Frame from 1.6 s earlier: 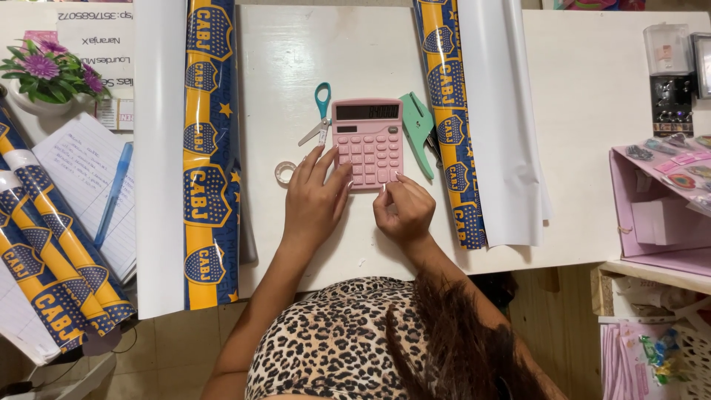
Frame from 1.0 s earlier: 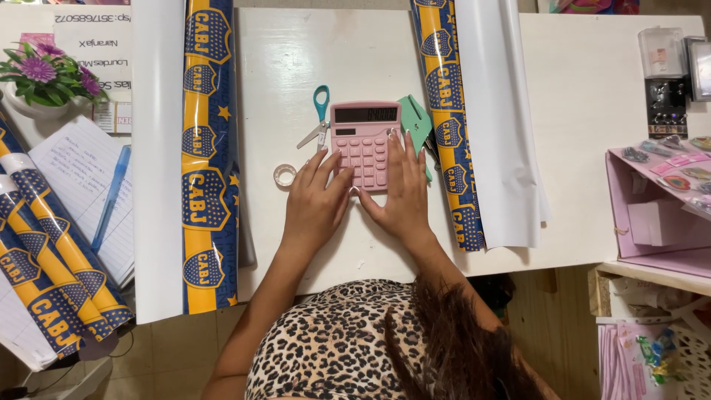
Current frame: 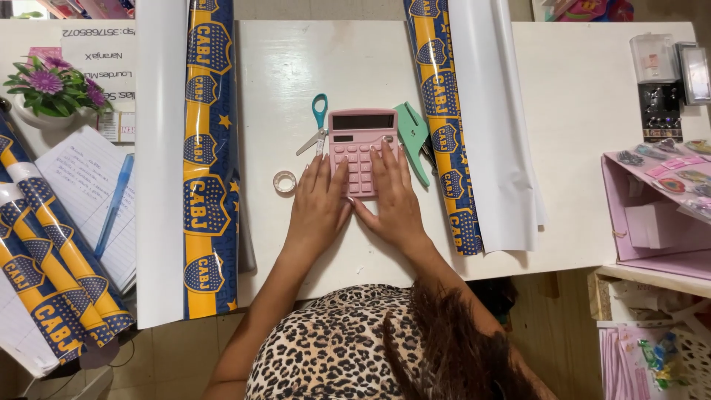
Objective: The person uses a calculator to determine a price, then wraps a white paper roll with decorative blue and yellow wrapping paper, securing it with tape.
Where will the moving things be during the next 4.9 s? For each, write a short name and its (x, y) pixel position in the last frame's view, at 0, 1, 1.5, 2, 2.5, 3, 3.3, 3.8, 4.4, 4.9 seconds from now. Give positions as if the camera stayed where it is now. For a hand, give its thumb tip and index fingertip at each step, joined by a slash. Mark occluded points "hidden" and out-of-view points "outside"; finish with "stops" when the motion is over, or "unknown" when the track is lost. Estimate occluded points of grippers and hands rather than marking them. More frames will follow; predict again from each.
pink calculator: (363, 153) (370, 168) (435, 256) outside outside outside outside outside hidden hidden
left hand: (350, 203)/(345, 161) (364, 210)/(341, 164) (402, 302)/(395, 229) outside outside outside outside outside (416, 350)/(428, 323) (373, 272)/(374, 229)
right hand: (352, 199)/(372, 150) (350, 224)/(373, 173) (378, 284)/(419, 259) outside outside outside outside outside (406, 356)/(413, 329) (370, 252)/(371, 219)

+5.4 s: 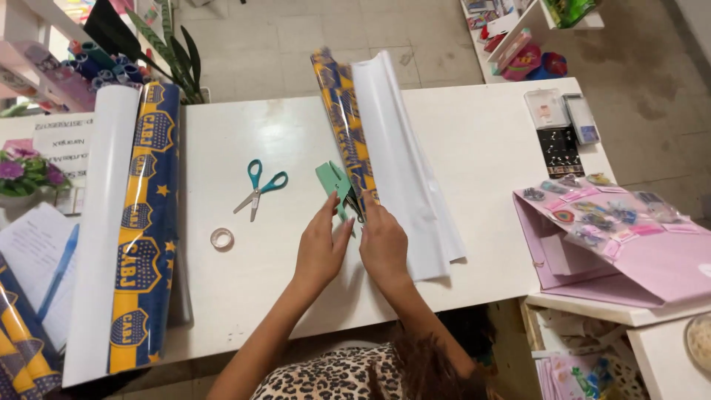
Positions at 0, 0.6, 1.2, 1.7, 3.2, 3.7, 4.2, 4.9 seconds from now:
blue and yellow wrapping paper sheet: (380, 164) (319, 166) (320, 197) (324, 195) (360, 192) (343, 177) (351, 182) (358, 181)
left hand: (352, 221)/(334, 192) (330, 241)/(332, 223) (325, 233)/(323, 231) (293, 159)/(289, 146) (316, 188)/(314, 191) (293, 163)/(283, 140) (328, 207)/(324, 201) (289, 192)/(282, 166)
right hand: (367, 229)/(366, 192) (368, 218)/(360, 213) (347, 214)/(342, 180) (357, 224)/(339, 188) (371, 186)/(351, 181) (378, 185)/(358, 178) (388, 186)/(393, 183) (370, 205)/(387, 203)

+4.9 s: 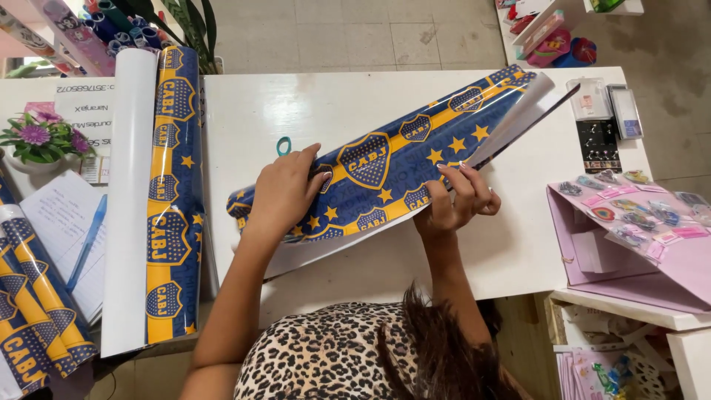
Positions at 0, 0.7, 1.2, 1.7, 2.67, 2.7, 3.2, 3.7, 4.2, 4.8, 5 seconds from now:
blue and yellow wrapping paper sheet: (389, 167) (398, 129) (362, 164) (358, 162) (376, 140) (384, 144) (375, 165) (358, 156) (342, 179) (343, 166) (346, 162)
left hand: (325, 174)/(318, 147) (318, 143)/(319, 147) (253, 161)/(294, 158) (296, 148)/(334, 158) (297, 175)/(356, 162) (295, 177)/(354, 162) (347, 221)/(311, 168) (301, 189)/(307, 180) (316, 275)/(309, 207) (321, 211)/(307, 187) (334, 228)/(333, 175)
right hand: (414, 193)/(427, 192) (444, 139)/(479, 119) (423, 149)/(430, 123) (347, 173)/(380, 137) (362, 193)/(351, 167) (371, 186)/(359, 162) (348, 255)/(334, 196) (391, 227)/(363, 196) (391, 215)/(382, 202) (408, 213)/(389, 172) (392, 191)/(392, 164)

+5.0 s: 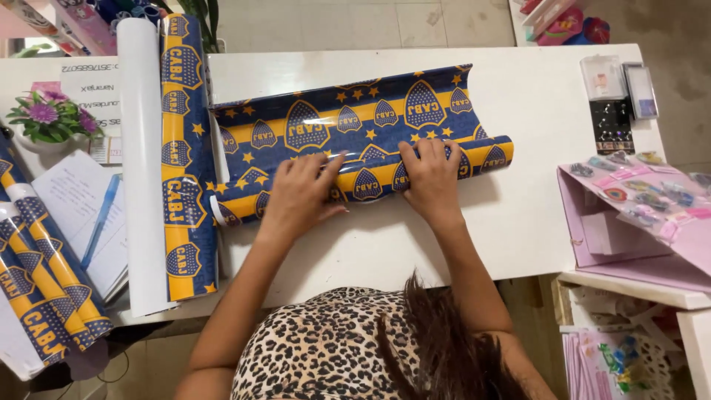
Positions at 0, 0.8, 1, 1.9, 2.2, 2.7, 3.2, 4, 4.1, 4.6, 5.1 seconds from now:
blue and yellow wrapping paper sheet: (355, 144) (354, 132) (355, 142) (360, 155) (365, 160) (363, 164) (366, 173) (362, 180) (359, 179) stops
left hand: (344, 211)/(343, 158) (315, 175)/(330, 144) (319, 180)/(330, 156) (333, 187)/(328, 170) (337, 197)/(331, 179) (336, 178)/(335, 178) (343, 202)/(332, 189) (343, 204)/(333, 194) (345, 204)/(335, 186) (342, 182)/(341, 178) (341, 176)/(338, 170)
right hand: (402, 175)/(403, 146) (398, 180)/(392, 144) (396, 183)/(399, 154) (402, 185)/(400, 169) (404, 183)/(401, 169) (404, 188)/(406, 183) (403, 179)/(401, 175) (397, 173)/(398, 177) (401, 181)/(401, 182) (395, 187)/(402, 177) (396, 189)/(396, 177)

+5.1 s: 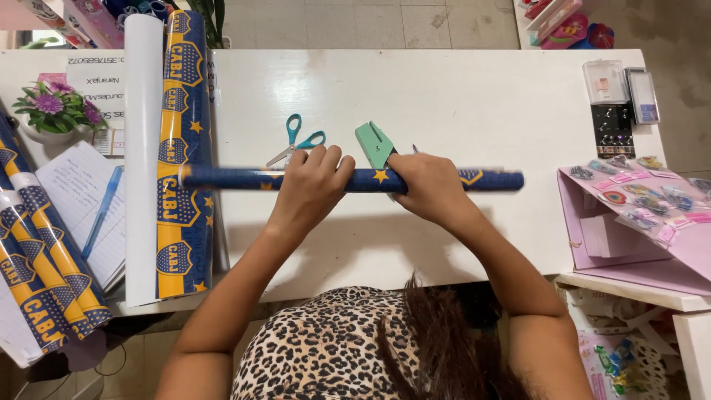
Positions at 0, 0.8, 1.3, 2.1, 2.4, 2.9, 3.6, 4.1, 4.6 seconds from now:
blue and yellow wrapping paper sheet: (355, 180) (357, 180) (360, 183) (373, 180) (367, 187) (386, 171) (362, 168) (379, 150) (353, 172)
left hand: (341, 174)/(338, 168) (343, 187)/(343, 169) (344, 190)/(347, 176) (360, 198)/(347, 182) (353, 202)/(347, 180) (358, 171)/(353, 183) (328, 127)/(311, 140) (370, 197)/(370, 161) (344, 176)/(346, 176)
right hand: (395, 188)/(396, 176) (396, 194)/(398, 180) (407, 195)/(400, 182) (411, 171)/(403, 160) (413, 191)/(407, 183) (393, 173)/(383, 176) (402, 171)/(399, 177) (418, 167)/(415, 160) (399, 192)/(400, 183)

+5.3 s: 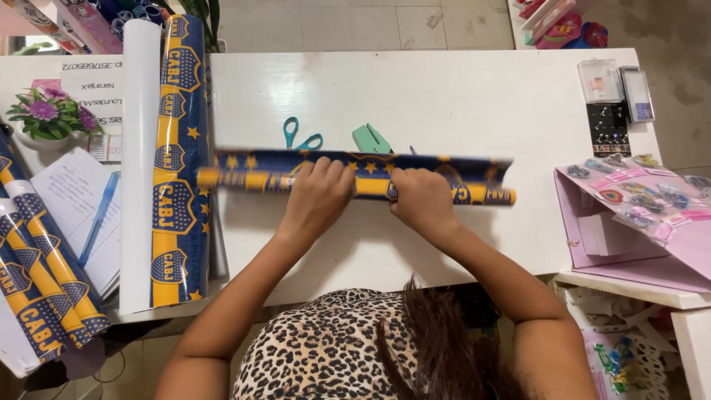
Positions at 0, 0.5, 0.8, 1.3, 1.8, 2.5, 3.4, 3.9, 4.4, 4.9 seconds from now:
blue and yellow wrapping paper sheet: (360, 179) (353, 185) (343, 189) (342, 197) (339, 199) (340, 199) (349, 177) (355, 178) (358, 174) (337, 174)
left hand: (343, 180)/(341, 183) (344, 187)/(340, 179) (343, 192)/(341, 184) (338, 196)/(334, 189) (336, 201)/(332, 190) (340, 201)/(344, 191) (343, 183)/(341, 170) (363, 196)/(346, 171) (357, 190)/(343, 159) (349, 190)/(329, 161)
right hand: (401, 195)/(401, 190) (401, 199)/(399, 188) (389, 203)/(394, 198) (380, 205)/(386, 195) (385, 198)/(385, 191) (395, 208)/(389, 197) (396, 180)/(396, 169) (404, 186)/(413, 170) (401, 177)/(416, 167) (407, 182)/(402, 165)

